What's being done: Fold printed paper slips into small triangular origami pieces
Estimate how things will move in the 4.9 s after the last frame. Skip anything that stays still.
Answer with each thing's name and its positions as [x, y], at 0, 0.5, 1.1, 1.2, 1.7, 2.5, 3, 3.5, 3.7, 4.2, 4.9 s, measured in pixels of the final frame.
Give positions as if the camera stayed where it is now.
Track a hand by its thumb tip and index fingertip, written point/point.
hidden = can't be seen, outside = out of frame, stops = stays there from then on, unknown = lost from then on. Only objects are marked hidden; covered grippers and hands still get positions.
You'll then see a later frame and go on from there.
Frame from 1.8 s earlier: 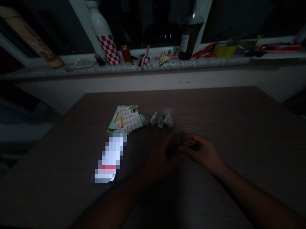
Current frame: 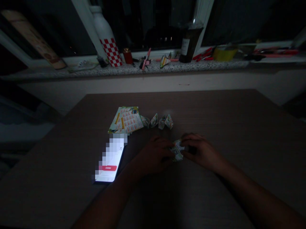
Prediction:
left hand: [172, 162]/[177, 159] [172, 156]/[173, 155] [174, 149]/[171, 149] stops
right hand: [183, 152]/[179, 147] [183, 156]/[180, 147] [181, 154]/[180, 148] [181, 154]/[180, 148] [183, 156]/[180, 148] [182, 148]/[177, 142] [182, 148]/[178, 143] [180, 155]/[176, 149] [180, 155]/[176, 149] [181, 156]/[172, 149] [177, 149]/[174, 149]

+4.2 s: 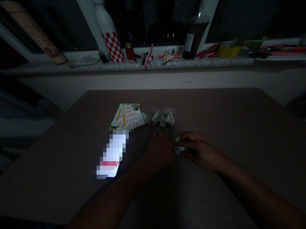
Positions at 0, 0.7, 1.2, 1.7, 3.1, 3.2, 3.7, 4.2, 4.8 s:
left hand: [174, 147]/[172, 146] [175, 147]/[172, 146] [174, 147]/[172, 146] [180, 152]/[172, 145] [165, 147]/[165, 145] [168, 149]/[170, 145] [177, 154]/[176, 148] [177, 149]/[177, 148] [180, 152]/[180, 152]
right hand: [183, 153]/[174, 146] [179, 146]/[176, 146] [183, 153]/[175, 146] [182, 154]/[176, 146] [185, 154]/[175, 146] [185, 156]/[175, 146] [184, 157]/[177, 149] [184, 150]/[181, 149] [186, 152]/[185, 154]

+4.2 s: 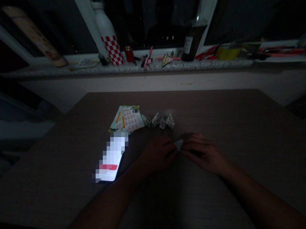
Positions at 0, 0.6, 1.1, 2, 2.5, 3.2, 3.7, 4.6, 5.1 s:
green and white printed paper slip: [179, 146] [182, 149] [184, 151] [182, 150] [184, 155] [178, 153] stops
left hand: [176, 152]/[176, 151] [180, 156]/[180, 155] [182, 156]/[180, 157] [178, 153]/[179, 149] [183, 158]/[184, 156] [176, 148]/[176, 146] [173, 145]/[173, 142] [173, 162]/[178, 152] [175, 164]/[178, 150]
right hand: [184, 154]/[181, 152] [186, 156]/[184, 158] [185, 158]/[186, 161] [191, 153]/[189, 155] [188, 155]/[188, 156] [189, 150]/[188, 149] [189, 149]/[187, 150] [181, 161]/[177, 155] [182, 163]/[176, 153]

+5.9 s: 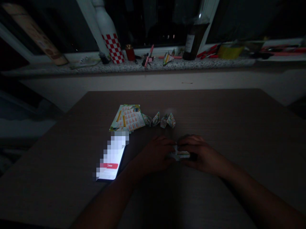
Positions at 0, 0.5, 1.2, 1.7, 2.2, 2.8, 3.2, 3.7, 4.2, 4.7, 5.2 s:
left hand: [175, 162]/[178, 153] [175, 161]/[177, 153] [175, 153]/[177, 152] [175, 151]/[177, 150] [175, 152]/[177, 151] [175, 152]/[177, 151] [175, 152]/[177, 151] [187, 156]/[176, 149] [176, 153]/[167, 150] [177, 153]/[170, 149] [172, 153]/[166, 150]
right hand: [183, 162]/[177, 154] [182, 160]/[177, 153] [180, 153]/[177, 151] [179, 153]/[177, 150] [178, 153]/[177, 150] [181, 153]/[177, 148] [188, 154]/[179, 149] [188, 155]/[180, 149] [188, 155]/[179, 148] [181, 152]/[174, 147] [181, 152]/[175, 146]

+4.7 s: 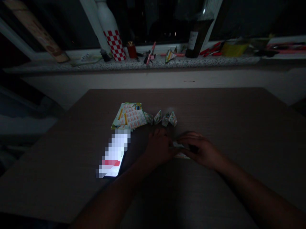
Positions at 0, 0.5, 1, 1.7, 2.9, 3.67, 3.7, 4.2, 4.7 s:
green and white printed paper slip: [179, 150] [179, 151] [177, 151] [179, 150] [184, 144] [183, 147] [183, 147] [181, 145] [179, 143]
left hand: [179, 151]/[172, 147] [174, 151]/[168, 148] [163, 149]/[160, 149] [173, 152]/[172, 145] [179, 147]/[177, 143] [183, 151]/[184, 146] [183, 150]/[184, 146] [180, 149]/[179, 143] [181, 145]/[180, 146]
right hand: [183, 150]/[177, 145] [183, 150]/[177, 144] [183, 150]/[177, 143] [183, 152]/[178, 139] [187, 149]/[183, 133] [186, 152]/[182, 135] [186, 152]/[182, 135] [192, 146]/[190, 134] [193, 145]/[189, 141]

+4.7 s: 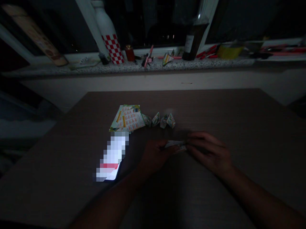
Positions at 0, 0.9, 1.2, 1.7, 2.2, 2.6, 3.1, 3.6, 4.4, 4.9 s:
green and white printed paper slip: [176, 146] [177, 150] [178, 152] [178, 153] [179, 154] [178, 153] [177, 149] [181, 154] [180, 149] [182, 146]
left hand: [178, 148]/[177, 148] [180, 151]/[179, 153] [181, 152]/[180, 153] [182, 155]/[180, 155] [183, 156]/[182, 155] [181, 155]/[180, 154] [179, 151]/[178, 151] [183, 155]/[185, 155] [176, 149]/[177, 147] [176, 147]/[176, 142]
right hand: [190, 147]/[186, 144] [188, 150]/[185, 152] [188, 150]/[192, 157] [188, 153]/[200, 163] [188, 153]/[198, 166] [187, 152]/[198, 162] [190, 152]/[190, 151] [192, 156]/[191, 157] [194, 148]/[194, 146] [189, 148]/[189, 147]

